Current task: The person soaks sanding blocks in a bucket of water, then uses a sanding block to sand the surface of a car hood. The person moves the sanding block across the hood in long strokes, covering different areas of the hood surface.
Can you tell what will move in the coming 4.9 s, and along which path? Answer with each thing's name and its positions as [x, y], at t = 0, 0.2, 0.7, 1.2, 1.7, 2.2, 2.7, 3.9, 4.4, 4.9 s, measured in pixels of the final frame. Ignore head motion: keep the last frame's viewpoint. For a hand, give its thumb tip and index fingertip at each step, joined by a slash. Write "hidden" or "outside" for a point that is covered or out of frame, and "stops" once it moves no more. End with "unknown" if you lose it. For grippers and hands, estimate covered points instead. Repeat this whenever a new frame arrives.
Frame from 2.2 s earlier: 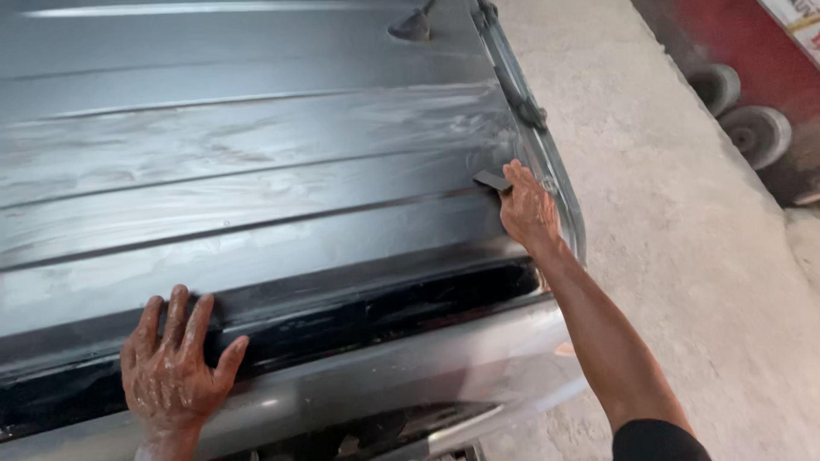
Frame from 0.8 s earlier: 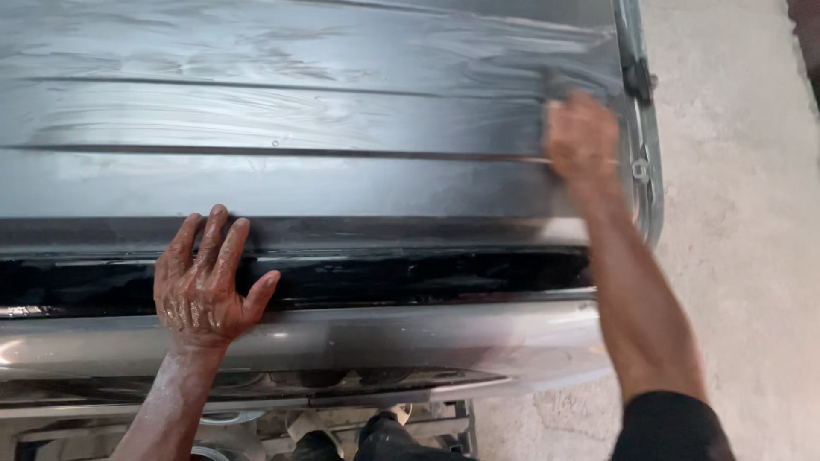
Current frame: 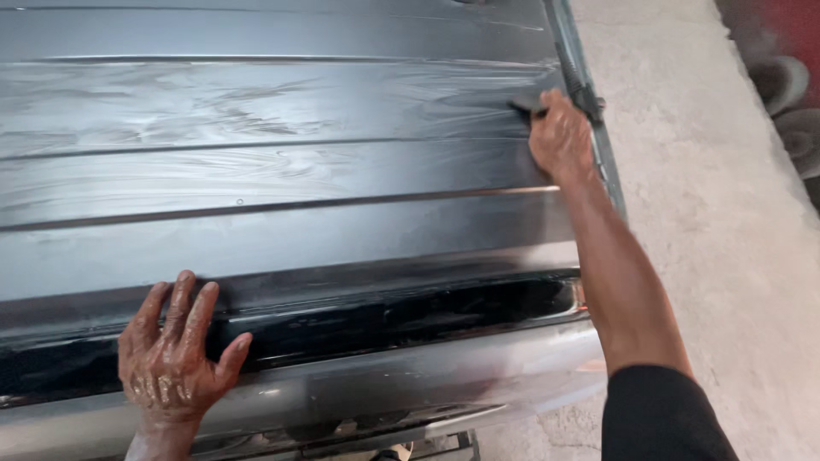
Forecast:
dark gray sandpaper piece: [529, 106] [530, 68] [551, 67] [529, 73] [371, 86] [254, 78] [310, 78] [351, 118] [547, 108] [333, 91]
left hand: [249, 327]/[211, 289] [249, 327]/[210, 289] [253, 332]/[214, 292] [260, 331]/[219, 290] [267, 322]/[225, 282] [275, 319]/[229, 277] [283, 319]/[233, 276] [280, 307]/[234, 269] stops
right hand: [542, 114]/[548, 98] [522, 78]/[527, 70] [534, 79]/[547, 87] [515, 88]/[519, 94] [392, 87]/[395, 86] [276, 78]/[280, 73] [320, 89]/[329, 89] [357, 123]/[374, 134] [519, 120]/[527, 130] [345, 116]/[354, 112]

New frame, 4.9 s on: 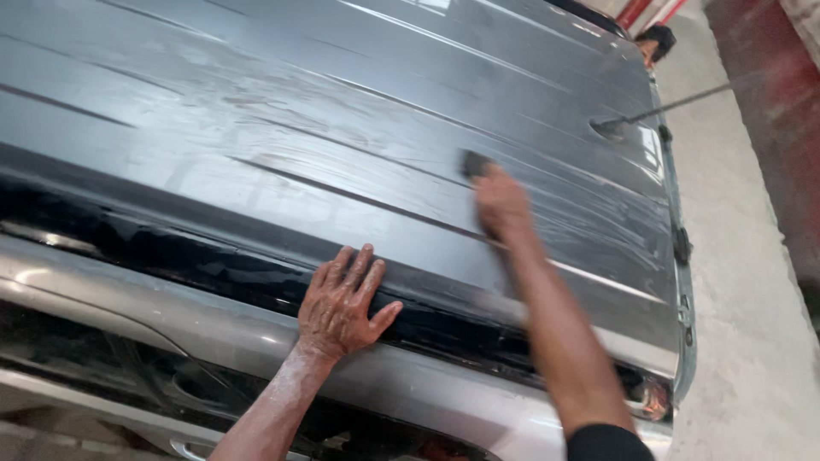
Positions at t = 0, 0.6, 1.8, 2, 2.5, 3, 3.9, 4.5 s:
dark gray sandpaper piece: [477, 165] [427, 125] [332, 94] [330, 89] [315, 87] [315, 88] [457, 182] [504, 205]
left hand: [399, 304]/[379, 262] [406, 311]/[382, 267] [421, 323]/[391, 274] [421, 321]/[390, 271] [425, 325]/[394, 275] [427, 327]/[395, 276] [427, 314]/[392, 267] [425, 311]/[391, 267]
right hand: [479, 186]/[484, 185] [442, 138]/[449, 140] [347, 106]/[348, 102] [346, 102]/[358, 105] [338, 103]/[347, 104] [336, 105]/[340, 98] [450, 187]/[450, 182] [492, 217]/[492, 203]

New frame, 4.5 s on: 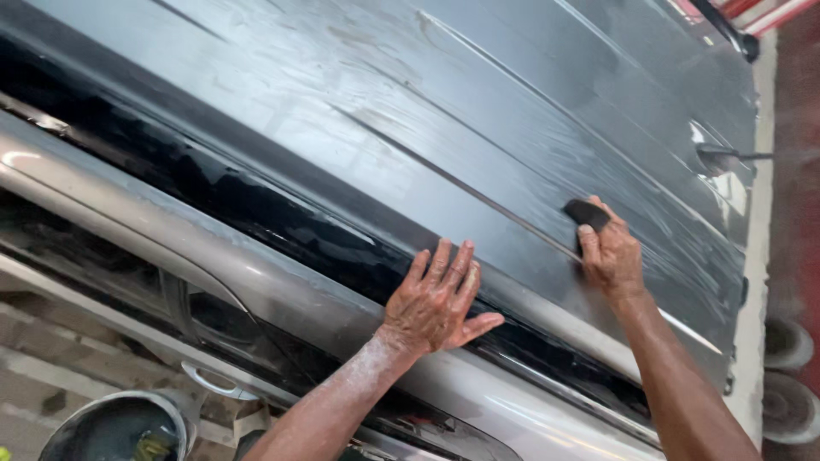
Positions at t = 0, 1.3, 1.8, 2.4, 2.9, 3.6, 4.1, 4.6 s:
dark gray sandpaper piece: [587, 215] [439, 155] [656, 272] [671, 295] [500, 272] [489, 211] [437, 191] [448, 195]
left hand: [501, 318]/[470, 262] [502, 312]/[474, 257] [482, 308]/[461, 261] [463, 300]/[444, 263] [450, 285]/[434, 256] [464, 277]/[444, 242] [282, 167]/[257, 135] [300, 177]/[272, 147]
right hand: [570, 225]/[572, 209] [453, 164]/[446, 138] [649, 280]/[651, 277] [651, 302]/[661, 299] [508, 300]/[511, 273] [508, 243]/[516, 237] [445, 208]/[445, 182] [442, 207]/[433, 177]

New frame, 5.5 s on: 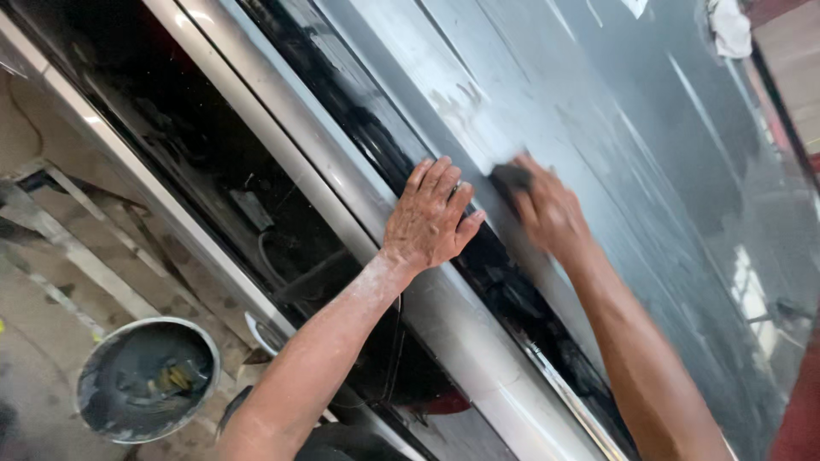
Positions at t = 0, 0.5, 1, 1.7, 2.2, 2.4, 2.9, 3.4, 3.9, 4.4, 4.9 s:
dark gray sandpaper piece: [514, 177] [554, 202] [549, 182] [528, 153] [575, 164] [552, 142] [587, 102] [605, 124] [588, 123] [607, 143] [576, 96]
left hand: [480, 216]/[465, 189] [479, 219]/[462, 191] [480, 221]/[463, 191] [477, 225]/[462, 187] [483, 231]/[468, 182] [481, 230]/[469, 182] [479, 234]/[466, 184] [478, 238]/[462, 185] [474, 242]/[458, 188] stops
right hand: [520, 198]/[514, 172] [551, 210]/[550, 187] [542, 193]/[539, 166] [543, 164]/[546, 145] [575, 175]/[578, 173] [564, 166]/[570, 167] [591, 127]/[599, 137] [607, 147]/[611, 156] [597, 142]/[602, 142] [603, 155]/[610, 147] [573, 111]/[578, 97]

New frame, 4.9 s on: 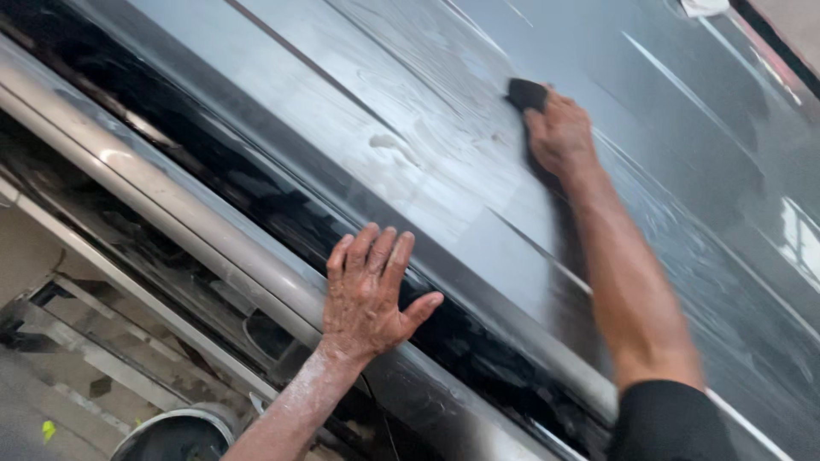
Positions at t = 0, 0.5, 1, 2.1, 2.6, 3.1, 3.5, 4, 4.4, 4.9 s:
dark gray sandpaper piece: [528, 95] [482, 68] [457, 66] [456, 163] [506, 252] [714, 403] outside outside [597, 438] [509, 335]
left hand: [438, 293]/[404, 233] [444, 298]/[411, 238] [446, 293]/[412, 236] [433, 283]/[405, 237] [419, 274]/[395, 242] [375, 261]/[369, 237] [345, 227]/[341, 221] [421, 250]/[408, 216] [595, 425]/[597, 405] [497, 372]/[514, 342]
right hand: [528, 112]/[531, 96] [492, 88]/[485, 70] [472, 88]/[475, 62] [478, 196]/[481, 172] [525, 270]/[535, 247] [679, 407]/[691, 399] outside outside [601, 456]/[591, 431] outside

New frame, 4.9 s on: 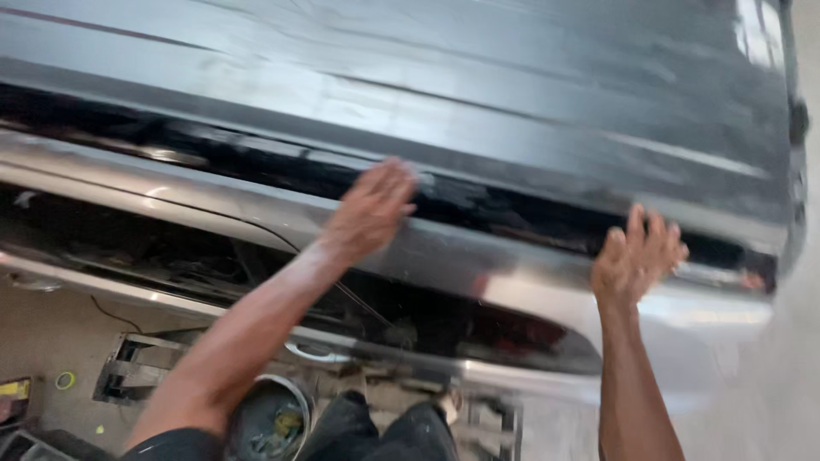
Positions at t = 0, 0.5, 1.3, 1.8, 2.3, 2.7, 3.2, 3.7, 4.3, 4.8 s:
dark gray sandpaper piece: [402, 175] [423, 197] [663, 242] [741, 266] [701, 260] [577, 216] [544, 205] [657, 290] [681, 300] [716, 305]
left hand: [408, 210]/[410, 180] [422, 221]/[452, 204] [637, 262]/[658, 249] [705, 284]/[722, 274] [646, 280]/[679, 274] [562, 234]/[587, 223] [534, 222]/[565, 212] [618, 317]/[643, 302] [644, 320]/[667, 305] [704, 335]/[721, 316]
right hand: [616, 231]/[634, 212] [690, 261]/[710, 244] [705, 296]/[735, 288] [704, 298]/[733, 289] [703, 298]/[732, 290] [702, 298]/[726, 288] [704, 302]/[725, 290] [718, 313]/[739, 296] [717, 339]/[736, 331] [711, 335]/[735, 330]

